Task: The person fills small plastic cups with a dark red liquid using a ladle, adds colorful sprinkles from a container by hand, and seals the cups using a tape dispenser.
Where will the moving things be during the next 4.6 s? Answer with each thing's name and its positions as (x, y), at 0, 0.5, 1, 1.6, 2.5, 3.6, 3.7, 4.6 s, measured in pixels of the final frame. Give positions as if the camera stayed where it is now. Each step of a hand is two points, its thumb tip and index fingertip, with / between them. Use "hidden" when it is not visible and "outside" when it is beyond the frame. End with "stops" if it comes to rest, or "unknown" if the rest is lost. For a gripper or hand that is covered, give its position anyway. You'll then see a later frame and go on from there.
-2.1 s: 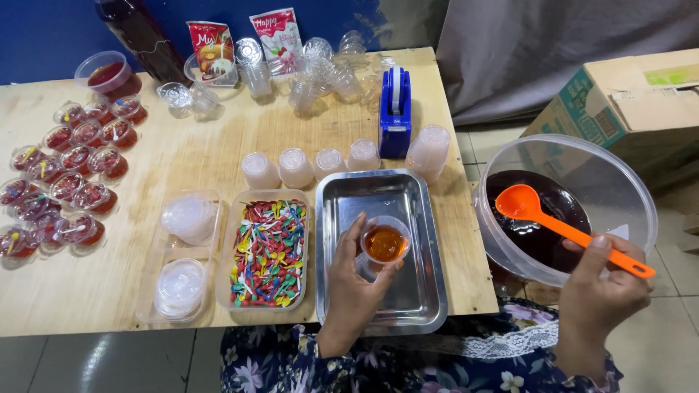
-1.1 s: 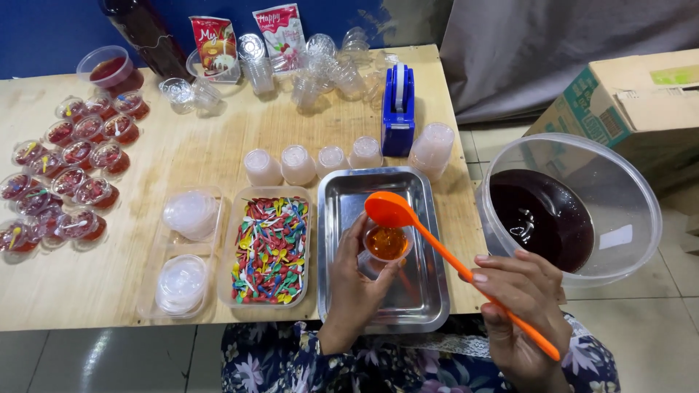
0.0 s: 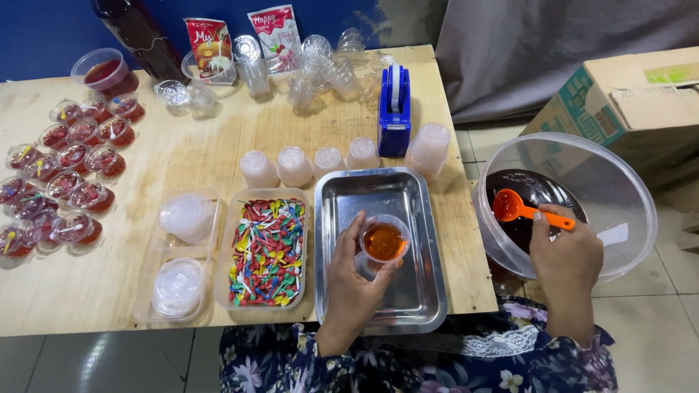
orange plastic ladle: (530, 213) (576, 217) (550, 233) (461, 265) (529, 212) (528, 247) (511, 256) (560, 225)
right hand: (544, 218)/(536, 212) (609, 218)/(602, 217) (600, 241)/(588, 238) (493, 292)/(487, 282) (542, 219)/(540, 215) (580, 266)/(573, 254) (552, 276)/(545, 266) (603, 238)/(594, 232)

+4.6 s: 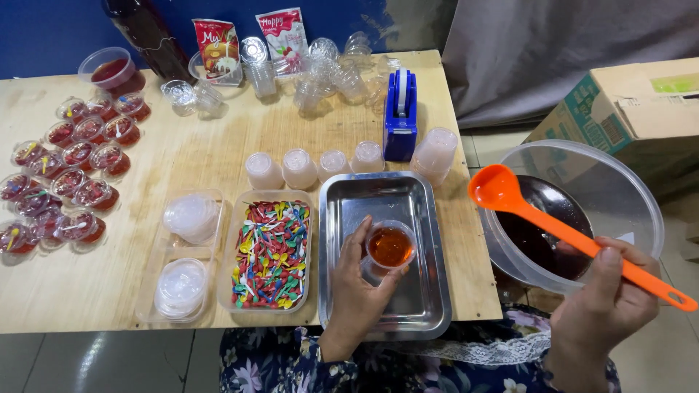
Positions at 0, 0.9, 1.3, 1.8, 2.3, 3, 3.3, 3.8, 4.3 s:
orange plastic ladle: (566, 233) (547, 225) (584, 224) (540, 253) (467, 271) (580, 225) (538, 222) (583, 233) (510, 255)
right hand: (610, 247)/(601, 240) (563, 226)/(561, 225) (623, 227)/(615, 226) (589, 266)/(576, 257) (495, 298)/(492, 292) (611, 236)/(610, 232) (548, 232)/(546, 226) (616, 238)/(612, 236) (547, 270)/(539, 262)

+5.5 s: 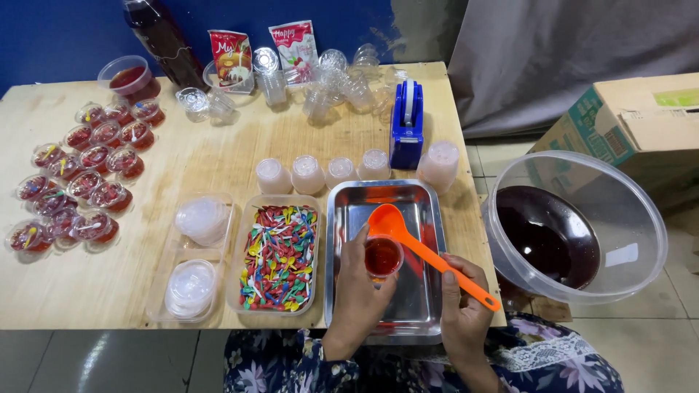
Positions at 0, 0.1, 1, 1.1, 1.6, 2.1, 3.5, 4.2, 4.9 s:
orange plastic ladle: (428, 254) (426, 253) (426, 253) (425, 252) (439, 241) (427, 206) stops
clear round plastic lid: hidden hidden hidden hidden hidden hidden (184, 284) (180, 284) (242, 256)
left hand: (396, 273)/(367, 226) (397, 274)/(367, 226) (401, 275)/(381, 227) (401, 275)/(383, 228) (403, 282)/(383, 230) (404, 284)/(378, 229) (139, 322)/(131, 298) (148, 317)/(137, 296) (196, 296)/(183, 269)
right hand: (449, 273)/(447, 260) (444, 272)/(444, 259) (445, 272)/(445, 259) (445, 271)/(446, 258) (485, 252)/(478, 237) (472, 200)/(464, 196) (199, 271)/(189, 255) (192, 263)/(185, 252) (229, 254)/(227, 240)

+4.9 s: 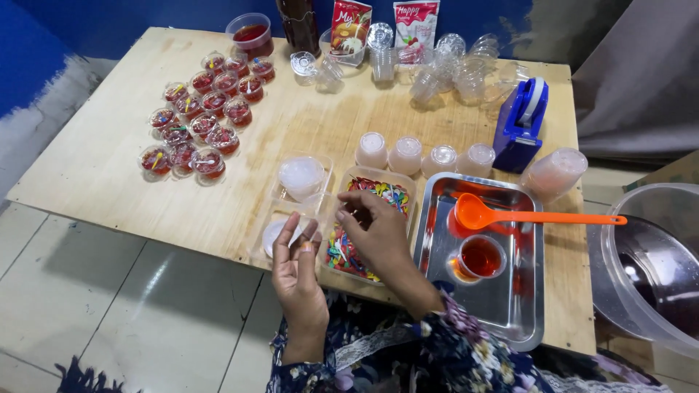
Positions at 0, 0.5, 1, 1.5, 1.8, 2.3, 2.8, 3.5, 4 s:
clear round plastic lid: (352, 217) (495, 243) (482, 254) stops
left hand: (308, 244)/(296, 217) (437, 256)/(435, 226) (473, 257)/(467, 220) (472, 257)/(466, 218) (470, 259)/(467, 220) (472, 252)/(459, 218) (488, 267)/(463, 223) (478, 253)/(456, 205) (490, 263)/(463, 212)
right hand: (339, 212)/(338, 199) (514, 246)/(513, 232) (501, 255)/(497, 241) (488, 248)/(494, 246) (486, 246)/(493, 251) (492, 261)/(500, 264) (482, 245)/(491, 246) (489, 257)/(498, 262) (485, 242)/(495, 246)

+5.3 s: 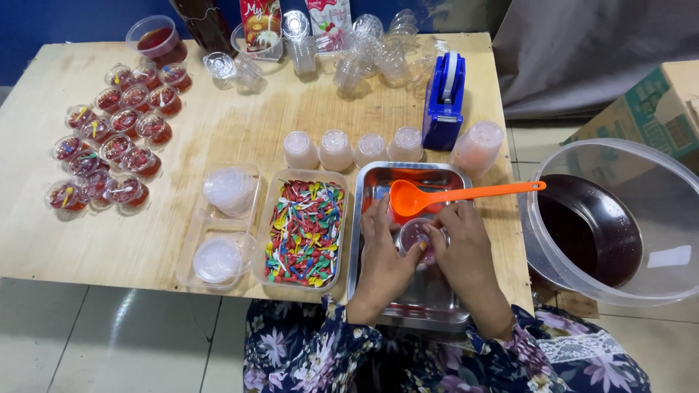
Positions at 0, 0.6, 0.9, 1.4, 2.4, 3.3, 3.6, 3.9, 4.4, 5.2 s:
left hand: (423, 245)/(387, 196) (426, 244)/(388, 192) (424, 244)/(393, 194) (360, 244)/(354, 214) (313, 253)/(313, 245) (411, 249)/(419, 242) (411, 249)/(416, 245) (413, 249)/(415, 246) (416, 239)/(415, 235) (415, 250)/(417, 251)
right hand: (422, 226)/(434, 228) (427, 222)/(438, 225) (424, 226)/(438, 228) (387, 230)/(389, 221) (319, 241)/(320, 241) (428, 244)/(424, 239) (427, 250)/(421, 241) (428, 250)/(423, 244) (424, 243)/(430, 239) (432, 255)/(428, 244)

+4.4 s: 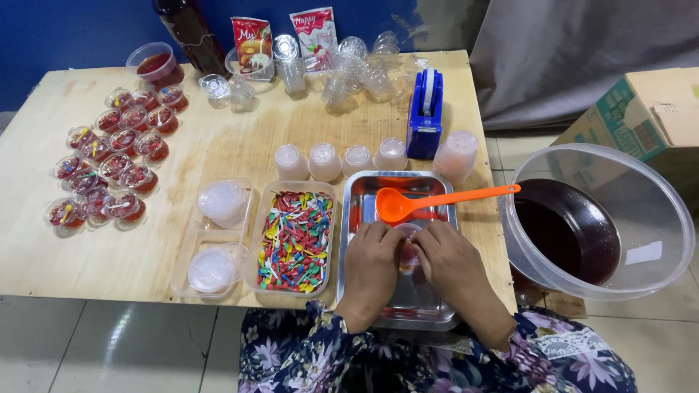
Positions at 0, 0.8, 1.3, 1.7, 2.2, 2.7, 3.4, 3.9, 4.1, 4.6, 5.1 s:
left hand: (404, 241)/(403, 238) (402, 252)/(405, 252) (400, 238)/(404, 226) (406, 126)/(411, 120) (416, 117)/(417, 111) (415, 132)/(419, 120) (420, 123)/(413, 131) (418, 125)/(413, 134) (417, 124)/(412, 135) (419, 131)/(411, 141) (414, 135)/(410, 141)
right hand: (411, 245)/(417, 242) (419, 256)/(415, 246) (442, 227)/(440, 216) (442, 115)/(441, 112) (427, 119)/(425, 114) (423, 125)/(421, 119) (426, 127)/(420, 121) (427, 142)/(423, 128) (427, 139)/(426, 134) (421, 137)/(424, 139) (420, 132)/(423, 139)

